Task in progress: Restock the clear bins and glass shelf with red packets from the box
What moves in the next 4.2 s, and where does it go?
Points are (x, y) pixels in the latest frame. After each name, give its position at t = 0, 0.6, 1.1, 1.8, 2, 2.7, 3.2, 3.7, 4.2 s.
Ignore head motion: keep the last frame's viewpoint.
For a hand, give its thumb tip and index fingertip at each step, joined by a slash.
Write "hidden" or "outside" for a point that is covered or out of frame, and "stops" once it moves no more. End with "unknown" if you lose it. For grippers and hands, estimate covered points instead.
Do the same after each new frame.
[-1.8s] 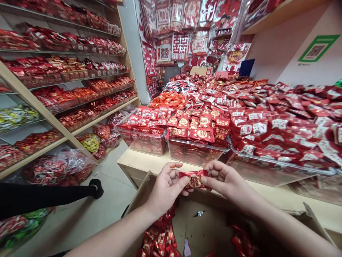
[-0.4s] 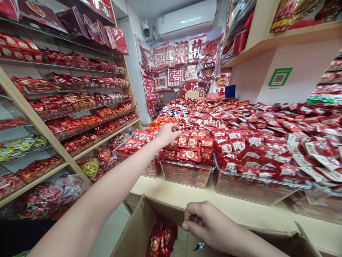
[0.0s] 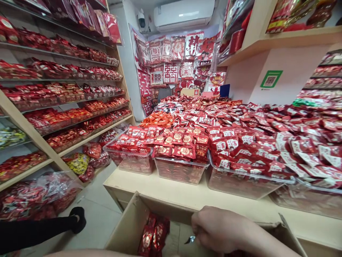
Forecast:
small stack of red candy packets: hidden hidden (198, 223) (181, 185) (182, 186) (183, 189) (180, 191) (180, 192) (174, 184)
right hand: (205, 240)/(199, 241) outside/(188, 231) (191, 200)/(181, 203) (185, 191)/(189, 184) (186, 192)/(192, 186) (192, 186)/(191, 184) (188, 188)/(188, 193) (187, 187)/(188, 195) (184, 188)/(187, 198)

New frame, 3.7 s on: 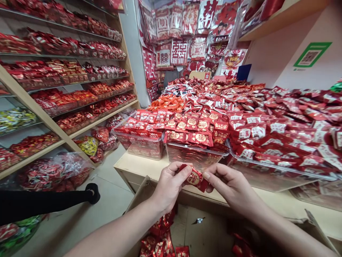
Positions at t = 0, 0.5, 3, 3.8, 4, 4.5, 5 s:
small stack of red candy packets: (196, 178) (191, 170) hidden hidden hidden hidden hidden
small stack of red candy packets: hidden hidden hidden (207, 172) (198, 175) (199, 175) (193, 118)
left hand: (190, 169)/(191, 168) (191, 169)/(177, 160) (213, 245)/(214, 242) (200, 173)/(194, 161) (199, 177)/(196, 175) (200, 177)/(188, 161) (195, 120)/(186, 105)
right hand: (204, 175)/(204, 182) (203, 176)/(204, 186) (208, 245)/(200, 227) (208, 173)/(208, 168) (205, 179)/(207, 180) (206, 177)/(206, 180) (195, 216)/(190, 220)

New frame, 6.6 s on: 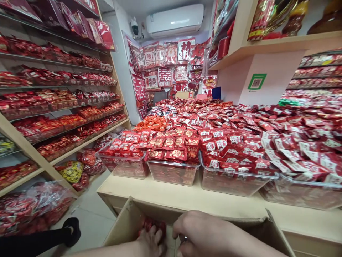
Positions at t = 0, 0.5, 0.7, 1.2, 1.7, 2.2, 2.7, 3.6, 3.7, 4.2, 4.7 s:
handful of red candy packets: (154, 228) (154, 234) (169, 244) (178, 200) (175, 201) (166, 215) (165, 220) (171, 220) (171, 217) (171, 209) (161, 212)
left hand: outside/(167, 248) outside outside (176, 187)/(176, 188) (176, 199)/(178, 186) (172, 201)/(168, 201) (175, 203)/(178, 206) (176, 223)/(175, 229) (171, 213)/(173, 225) (168, 202)/(170, 214) (159, 207)/(161, 215)
right hand: outside/(174, 243) outside/(173, 242) (179, 253)/(173, 240) (182, 193)/(181, 185) (180, 189)/(182, 190) (183, 181)/(187, 186) (178, 192)/(175, 190) (172, 209)/(170, 203) (171, 208)/(169, 202) (178, 203)/(179, 191) (169, 193)/(173, 190)

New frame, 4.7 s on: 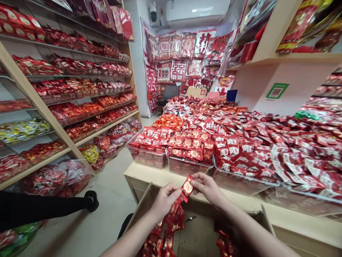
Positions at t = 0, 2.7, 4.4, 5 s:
left hand: (181, 190)/(181, 196) (189, 127)/(183, 126) unknown
right hand: (190, 181)/(191, 180) (195, 182)/(195, 187) (194, 178)/(197, 187) (193, 182)/(196, 190)

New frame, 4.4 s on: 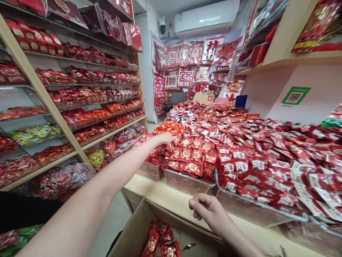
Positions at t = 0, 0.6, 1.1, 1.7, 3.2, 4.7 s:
red candy packet with gold emblem: hidden hidden hidden hidden (197, 190) (178, 140)
right hand: (190, 200)/(194, 210) (188, 204)/(193, 214) (188, 204)/(193, 215) (190, 203)/(193, 213) (205, 190)/(201, 184) (189, 205)/(190, 212)

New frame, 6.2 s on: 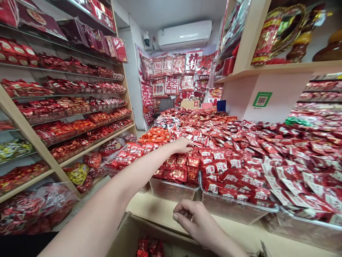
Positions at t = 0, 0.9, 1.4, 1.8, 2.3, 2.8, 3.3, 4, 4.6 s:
red candy packet with gold emblem: hidden hidden hidden hidden (177, 199) (171, 208) (161, 186) (176, 167) (174, 183)
red candy packet with gold emblem: hidden hidden hidden hidden (152, 207) (155, 233) (145, 216) hidden hidden
right hand: (176, 215)/(175, 220) (175, 224)/(172, 226) (174, 230)/(170, 229) (171, 244)/(169, 234) (178, 202)/(177, 204) (174, 209)/(177, 215) (180, 201)/(178, 209) (172, 215)/(174, 223) (176, 208)/(176, 216)

